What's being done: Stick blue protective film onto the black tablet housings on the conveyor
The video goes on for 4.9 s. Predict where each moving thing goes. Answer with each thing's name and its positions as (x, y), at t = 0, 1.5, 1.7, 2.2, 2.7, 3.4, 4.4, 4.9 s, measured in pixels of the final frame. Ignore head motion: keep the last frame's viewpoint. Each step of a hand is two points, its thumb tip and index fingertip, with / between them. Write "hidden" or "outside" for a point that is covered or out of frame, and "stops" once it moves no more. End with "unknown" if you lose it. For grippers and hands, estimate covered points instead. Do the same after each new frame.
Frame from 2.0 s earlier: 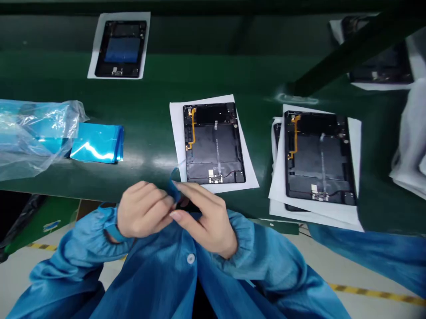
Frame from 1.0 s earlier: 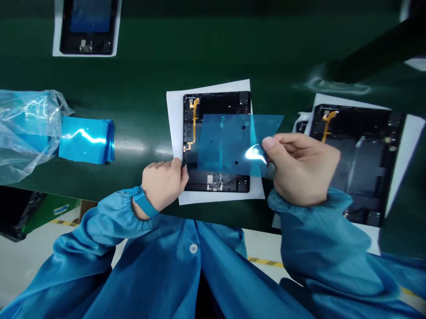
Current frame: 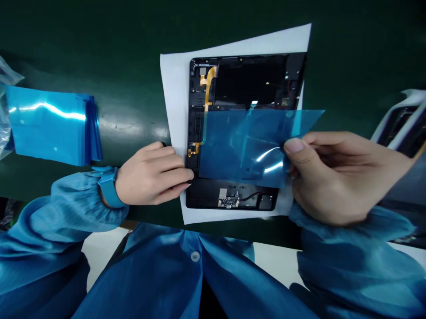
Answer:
blue protective film: (253, 146) (249, 145) (247, 146) (246, 145) (242, 144) (242, 144) (239, 139) (239, 143)
left hand: (188, 182)/(188, 178) (189, 181)/(190, 174) (189, 181)/(190, 174) (188, 181)/(190, 175) (187, 181)/(189, 174) (240, 154)/(255, 148) (195, 176)/(194, 98) unknown
right hand: (283, 143)/(287, 141) (278, 142)/(287, 138) (280, 142)/(286, 138) (275, 143)/(283, 139) (272, 143)/(280, 139) (305, 131)/(299, 128) (201, 193)/(205, 145) (215, 208)/(214, 163)

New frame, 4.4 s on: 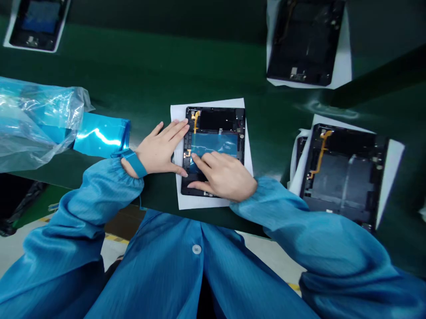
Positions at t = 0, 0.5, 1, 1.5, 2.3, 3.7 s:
black tablet housing on white sheet: (214, 151) (214, 151) (214, 151) (210, 155) (169, 13) (131, 2)
blue protective film: (214, 149) (214, 151) (213, 153) (210, 155) (170, 18) (139, 30)
right hand: (190, 181)/(194, 153) (199, 193)/(200, 165) (225, 178)/(229, 156) (239, 164)/(239, 148) (193, 34)/(195, 53) unknown

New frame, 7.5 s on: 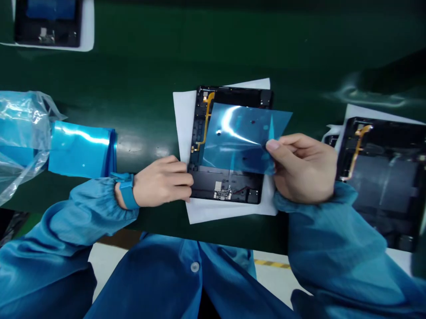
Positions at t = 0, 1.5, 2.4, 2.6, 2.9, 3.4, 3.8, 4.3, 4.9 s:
blue protective film: (245, 139) (228, 156) (228, 156) (227, 156) (227, 157) (225, 157) (224, 157) (220, 157) (225, 150)
left hand: (195, 198)/(186, 192) (183, 185)/(182, 181) (182, 185)/(183, 182) (182, 185)/(182, 182) (183, 185)/(182, 182) (183, 185)/(182, 182) (183, 185)/(182, 182) (184, 171)/(188, 163) (218, 151)/(241, 142)
right hand: (268, 142)/(271, 148) (244, 159)/(251, 158) (243, 159)/(251, 158) (244, 158)/(251, 159) (243, 159)/(251, 159) (241, 159)/(249, 160) (240, 159)/(249, 160) (250, 148)/(254, 147) (266, 140)/(262, 144)

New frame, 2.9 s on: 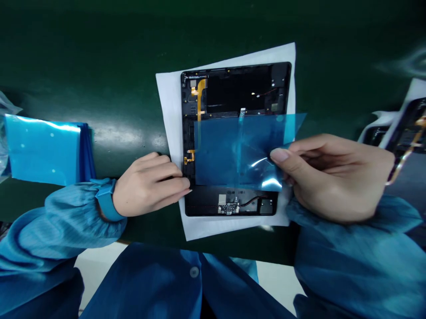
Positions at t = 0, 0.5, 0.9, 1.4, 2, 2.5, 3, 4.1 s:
black tablet housing on white sheet: (235, 140) (235, 140) (235, 140) (235, 140) (235, 140) (235, 140) (235, 140) (226, 144)
blue protective film: (244, 151) (241, 151) (241, 150) (243, 155) (259, 148) (239, 146) (246, 148) (229, 136)
left hand: (187, 189)/(186, 185) (187, 188)/(186, 184) (187, 189)/(186, 184) (189, 173)/(192, 161) (233, 144)/(264, 130) (205, 178)/(193, 86) unknown
right hand: (266, 153)/(278, 153) (264, 153)/(275, 155) (263, 154)/(275, 155) (280, 139)/(282, 136) (306, 126)/(295, 132) (203, 158)/(206, 115) (218, 172)/(225, 126) (280, 149)/(283, 123)

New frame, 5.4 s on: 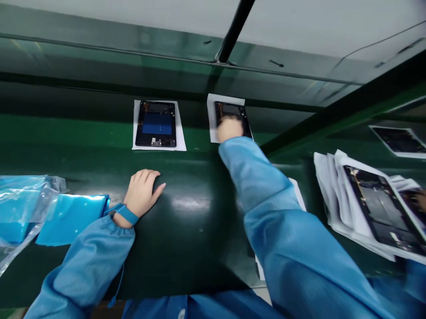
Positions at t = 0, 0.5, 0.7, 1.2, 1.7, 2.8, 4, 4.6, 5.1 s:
black tablet housing on white sheet: (233, 121) (220, 152) (215, 166) (200, 204) stops
blue protective film: hidden hidden hidden (83, 218) (177, 253) (116, 221) (198, 216) (197, 209) (198, 210)
left hand: (163, 184)/(160, 175) (164, 184)/(160, 174) (156, 186)/(152, 173) (101, 213)/(87, 217) (169, 261)/(156, 268) (93, 240)/(83, 250) (164, 212)/(167, 199) (167, 253)/(161, 243) (168, 248)/(162, 241)

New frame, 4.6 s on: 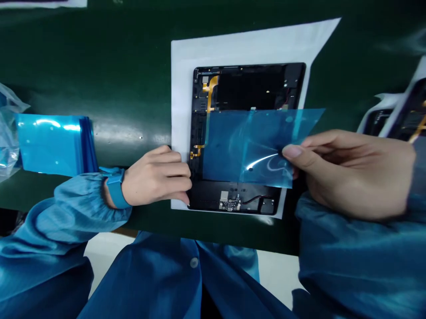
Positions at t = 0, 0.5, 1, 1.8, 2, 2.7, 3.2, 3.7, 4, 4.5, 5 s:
blue protective film: (256, 146) (255, 149) (255, 149) (250, 150) (250, 149) (246, 147) (264, 144) (255, 146) (266, 144) (265, 146) (257, 141)
left hand: (195, 201)/(185, 186) (197, 196)/(187, 184) (196, 195)/(187, 185) (196, 196)/(187, 184) (197, 196)/(188, 184) (202, 151)/(215, 147) (262, 141)/(288, 138) (218, 183)/(219, 95) (215, 180)/(220, 95) (218, 180)/(218, 95) (214, 175)/(218, 90)
right hand: (283, 150)/(288, 151) (274, 148)/(290, 153) (272, 149)/(286, 152) (272, 148)/(285, 151) (272, 148)/(285, 150) (305, 124)/(304, 139) (329, 120)/(322, 137) (229, 151)/(235, 107) (230, 187)/(228, 146) (229, 210)/(227, 167) (274, 148)/(293, 108)

